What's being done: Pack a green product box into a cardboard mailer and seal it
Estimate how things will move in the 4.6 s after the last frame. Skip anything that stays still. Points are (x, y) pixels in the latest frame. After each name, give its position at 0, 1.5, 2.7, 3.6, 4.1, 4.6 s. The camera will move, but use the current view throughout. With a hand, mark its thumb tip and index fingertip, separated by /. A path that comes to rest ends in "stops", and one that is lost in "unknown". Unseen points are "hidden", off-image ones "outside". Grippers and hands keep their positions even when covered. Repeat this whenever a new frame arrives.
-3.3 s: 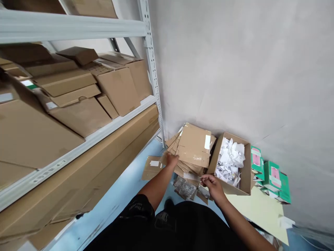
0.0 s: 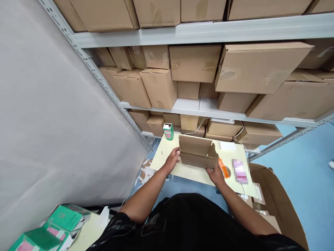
brown cardboard mailer box: (197, 153) (185, 127) (192, 132) (190, 139) (191, 140) (185, 139)
orange and blue tape dispenser: (224, 169) (224, 169) (224, 169) (224, 169) (219, 165) (223, 155)
left hand: (179, 151)/(180, 148) (187, 145)/(185, 132) (188, 150)/(191, 143) (184, 159)/(187, 151) stops
right hand: (207, 167)/(208, 162) (205, 150)/(209, 150) (207, 155)/(210, 151) (206, 158)/(208, 154) (217, 170)/(221, 170) (223, 157)/(222, 160)

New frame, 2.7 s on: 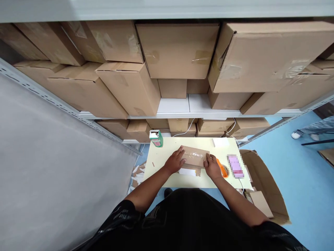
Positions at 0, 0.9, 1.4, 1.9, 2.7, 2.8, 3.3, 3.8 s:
brown cardboard mailer box: (194, 158) (192, 167) (194, 168) (187, 170) (167, 184) stops
orange and blue tape dispenser: (222, 169) (222, 169) (217, 166) (222, 159) (195, 163) (195, 163) (197, 163) (200, 163)
left hand: (185, 160)/(186, 151) (181, 171)/(183, 160) (182, 169)/(181, 160) (183, 170)/(182, 160) (185, 155)/(186, 161) (185, 157)/(185, 160) (172, 161)/(171, 161) (183, 164)/(184, 166)
right hand: (205, 160)/(206, 154) (205, 164)/(205, 157) (216, 172)/(219, 171) (223, 162)/(221, 164) (195, 163)/(200, 167) (195, 164)/(200, 167) (196, 163)/(204, 164) (199, 163)/(206, 166)

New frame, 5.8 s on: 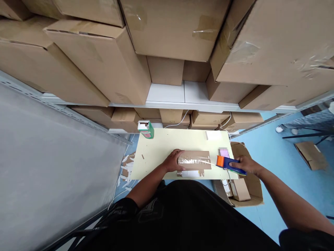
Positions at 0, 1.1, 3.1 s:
brown cardboard mailer box: (194, 162) (201, 165) (191, 176)
orange and blue tape dispenser: (230, 165) (222, 162) (220, 159)
left hand: (184, 172)/(184, 151) (184, 171)/(184, 151) (170, 149)/(172, 152)
right hand: (228, 164)/(236, 168) (217, 155)/(222, 160) (200, 151)/(197, 152)

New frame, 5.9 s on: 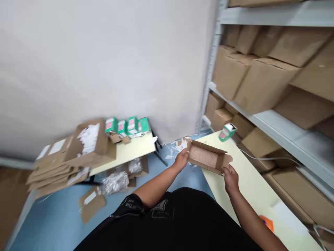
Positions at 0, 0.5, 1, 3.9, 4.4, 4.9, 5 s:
brown cardboard mailer box: (207, 157) (158, 158) hidden (204, 156) (222, 158) (224, 160) (225, 160)
crumpled white paper wad: hidden hidden hidden (200, 157) (217, 158) (220, 160) (220, 160)
left hand: (188, 152)/(189, 148) (135, 165)/(137, 160) (77, 158)/(80, 156) (189, 144)/(192, 142) (211, 144)/(214, 143) (220, 134)/(220, 133) (225, 131)/(226, 122)
right hand: (222, 166)/(226, 163) (173, 159)/(174, 157) unknown

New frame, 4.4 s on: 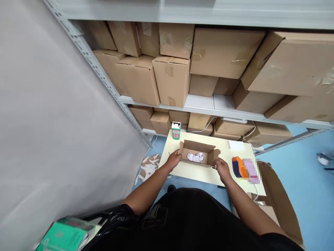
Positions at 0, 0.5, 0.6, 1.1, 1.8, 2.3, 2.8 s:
green product box: (176, 130) (176, 130) (176, 130) (176, 131) (197, 144) (197, 153) (197, 154)
crumpled white paper wad: (195, 158) (197, 156) (197, 155) (197, 155) (198, 151) hidden hidden
left hand: (183, 154)/(182, 149) (180, 139)/(178, 137) (181, 132)/(174, 124) (179, 128)/(176, 122) (189, 138)/(185, 134) (188, 149)/(188, 149) (188, 151)/(187, 146)

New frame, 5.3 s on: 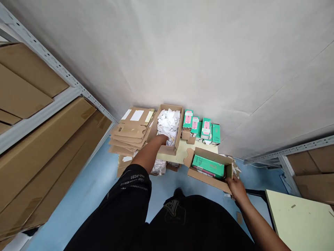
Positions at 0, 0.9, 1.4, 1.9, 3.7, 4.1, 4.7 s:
brown cardboard mailer box: (210, 169) (206, 168) (214, 171) (224, 181) outside outside outside
green product box: (208, 166) (205, 165) (214, 172) (224, 181) outside outside outside
crumpled white paper sheet: hidden (163, 123) (215, 160) (231, 170) outside outside outside
left hand: (172, 142)/(169, 137) (161, 123)/(161, 124) (212, 164)/(211, 162) (221, 177)/(228, 170) outside outside outside
right hand: (227, 178)/(225, 180) (223, 174)/(221, 176) (226, 178)/(223, 179) (234, 192)/(231, 192) outside unknown

